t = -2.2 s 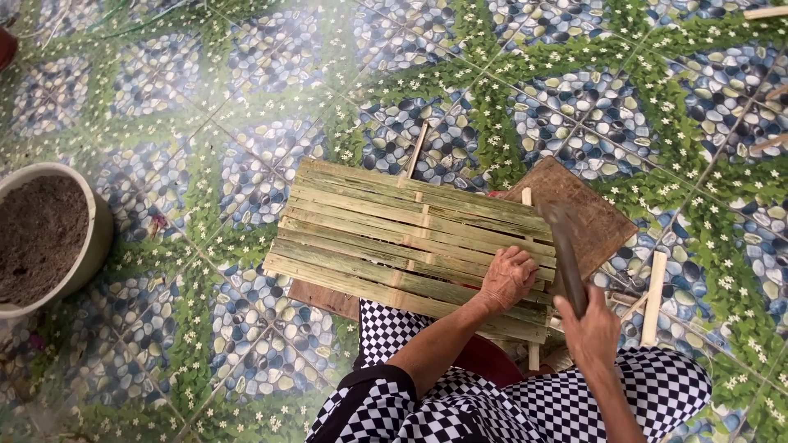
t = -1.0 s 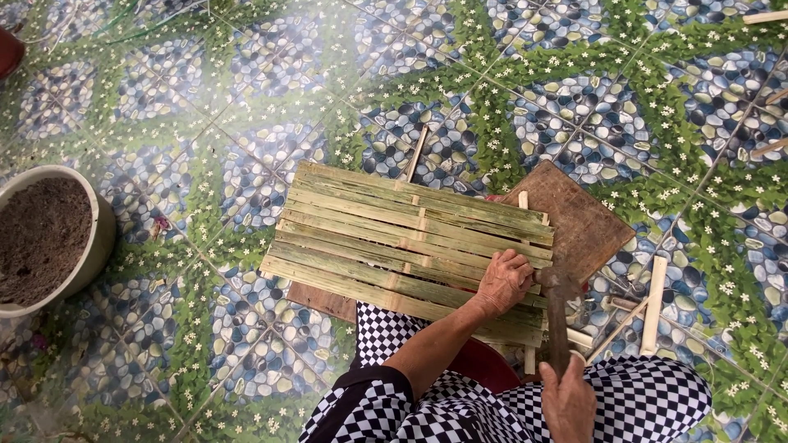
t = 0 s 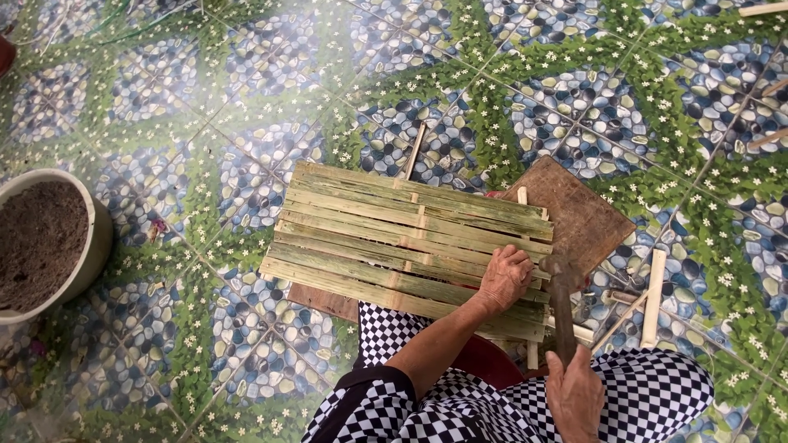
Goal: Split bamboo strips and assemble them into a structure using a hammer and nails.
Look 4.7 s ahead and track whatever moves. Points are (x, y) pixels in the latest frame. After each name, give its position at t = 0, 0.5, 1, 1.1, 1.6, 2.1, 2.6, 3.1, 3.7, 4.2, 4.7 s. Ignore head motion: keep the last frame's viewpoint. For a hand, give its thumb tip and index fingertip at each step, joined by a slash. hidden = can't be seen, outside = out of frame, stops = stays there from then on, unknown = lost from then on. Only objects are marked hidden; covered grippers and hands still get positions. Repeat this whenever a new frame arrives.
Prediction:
claw hammer with dark handle: (563, 311) (564, 312) (572, 313) (583, 308) (574, 310) (579, 314) (575, 310) (602, 310) (564, 304) (577, 297) (578, 301)
right hand: (550, 354)/(570, 357) (549, 355)/(573, 353) (556, 352)/(575, 358) (561, 352)/(589, 351) (555, 352)/(585, 352) (559, 355)/(582, 355) (558, 352)/(577, 358) (575, 344)/(598, 347) (553, 348)/(574, 351) (570, 341)/(590, 341) (568, 344)/(586, 346)

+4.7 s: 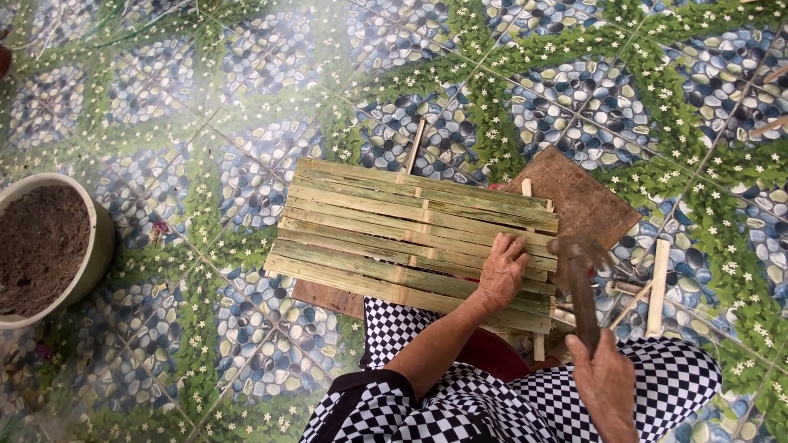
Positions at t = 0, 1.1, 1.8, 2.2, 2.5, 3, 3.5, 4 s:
claw hammer with dark handle: (582, 297) (583, 297) (580, 303) (569, 299) (619, 299) (598, 293) (584, 293) (594, 304)
left hand: (522, 260)/(527, 257) (515, 260)/(527, 240) stops
right hand: (573, 339)/(591, 341) (567, 336)/(585, 340) (571, 341)/(588, 348) (558, 338)/(573, 348) (600, 337)/(612, 338) (583, 330)/(603, 337) (569, 333)/(583, 341) (576, 338)/(591, 351)

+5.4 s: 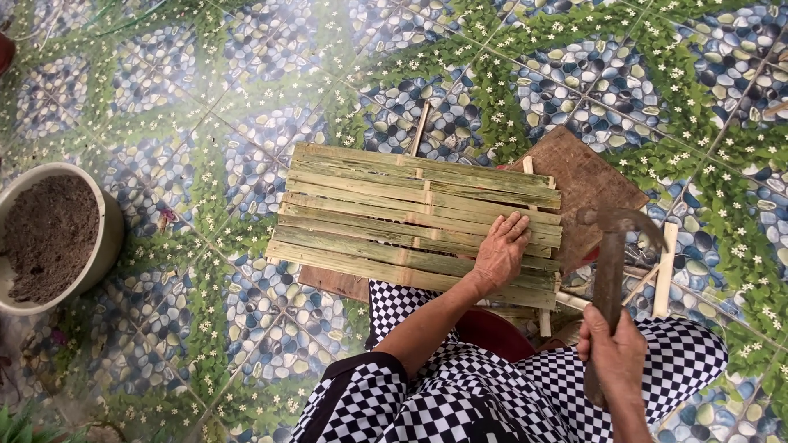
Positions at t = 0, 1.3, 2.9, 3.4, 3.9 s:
claw hammer with dark handle: (608, 285) (579, 242) (572, 274) stops
left hand: (521, 249)/(530, 230) (509, 306)/(491, 296) (370, 278)/(369, 276) (375, 278)/(374, 279) (361, 287)/(360, 278)
right hand: (590, 310)/(589, 315) (584, 233)/(611, 260) unknown

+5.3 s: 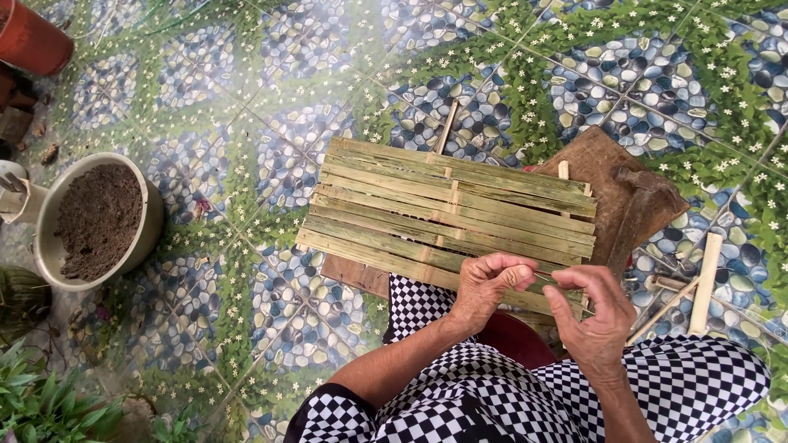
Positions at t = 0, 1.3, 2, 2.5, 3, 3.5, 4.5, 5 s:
claw hammer with dark handle: (629, 228) (621, 237) (744, 270) (668, 272) (659, 276) (726, 257) (736, 238) (714, 253)
small metal nail: (543, 276) hidden hidden hidden (640, 225) (657, 229) (655, 258) (648, 263)
left hand: (529, 272)/(535, 265) (538, 255)/(540, 255) (574, 225)/(577, 230) (614, 221)/(628, 216) (618, 218)/(626, 216) (647, 221)/(645, 226) (650, 258)/(650, 250) (640, 258)/(637, 263)
right hand: (552, 284)/(560, 277) (598, 269)/(627, 273) (678, 291)/(685, 286) (636, 294)/(644, 300) (632, 297)/(636, 306) (666, 271)/(684, 264) (666, 245)/(689, 243) (653, 267)/(670, 265)

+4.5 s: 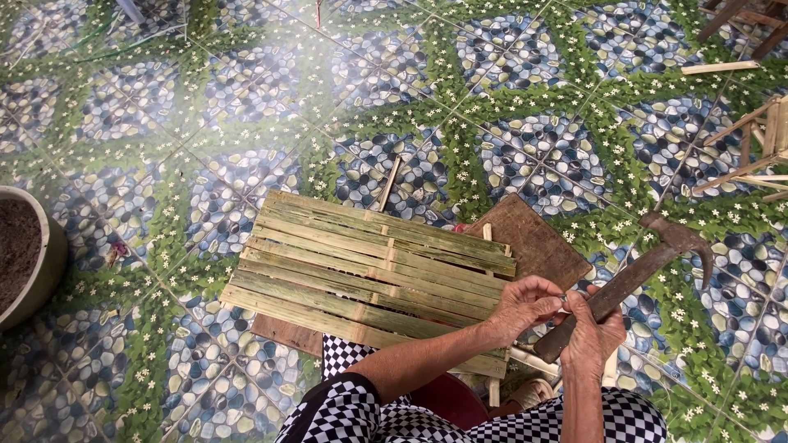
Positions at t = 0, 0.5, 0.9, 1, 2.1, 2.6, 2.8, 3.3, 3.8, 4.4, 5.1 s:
claw hammer with dark handle: (622, 285) (608, 298) (598, 298) (597, 298) (594, 314) (569, 328) stops
left hand: (560, 303)/(559, 296) (554, 303)/(551, 308) (549, 324)/(563, 303) (547, 319)/(561, 303) (534, 285)/(544, 276) (541, 283)/(548, 277) (542, 282)/(546, 276) (542, 286)/(548, 279) (540, 294)/(532, 295) (540, 291)/(537, 293) (536, 300)/(539, 295)
right hand: (572, 292)/(589, 289) (564, 311)/(577, 309) (558, 312)/(573, 310) (560, 312)/(571, 310) (567, 333)/(571, 334) (546, 348)/(566, 355) (542, 353)/(557, 361) (541, 355)/(569, 360) (546, 352)/(574, 358) stops

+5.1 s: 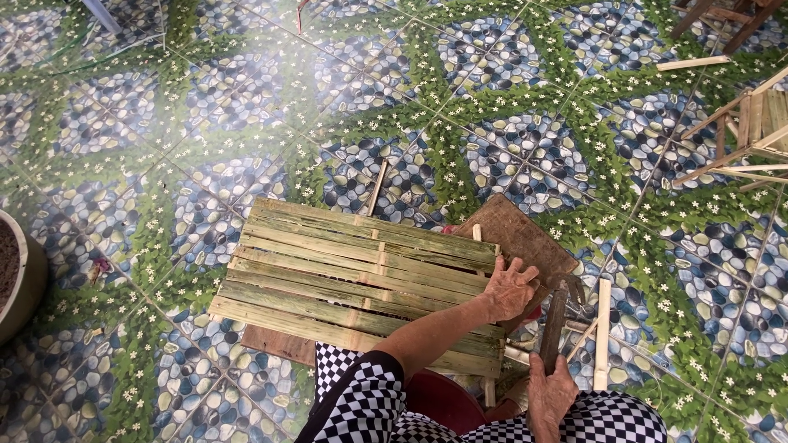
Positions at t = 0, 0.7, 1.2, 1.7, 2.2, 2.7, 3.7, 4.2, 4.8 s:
claw hammer with dark handle: (554, 322) (555, 323) (559, 325) (562, 328) (566, 323) (568, 322) (558, 325) (562, 324) (573, 329)
right hand: (536, 355)/(561, 357) (541, 357)/(563, 357) (548, 361)/(567, 361) (550, 365)/(569, 362) (558, 363)/(572, 364) (561, 363)/(576, 362) (554, 363)/(567, 364) (557, 364)/(574, 362) (560, 363)/(580, 374)

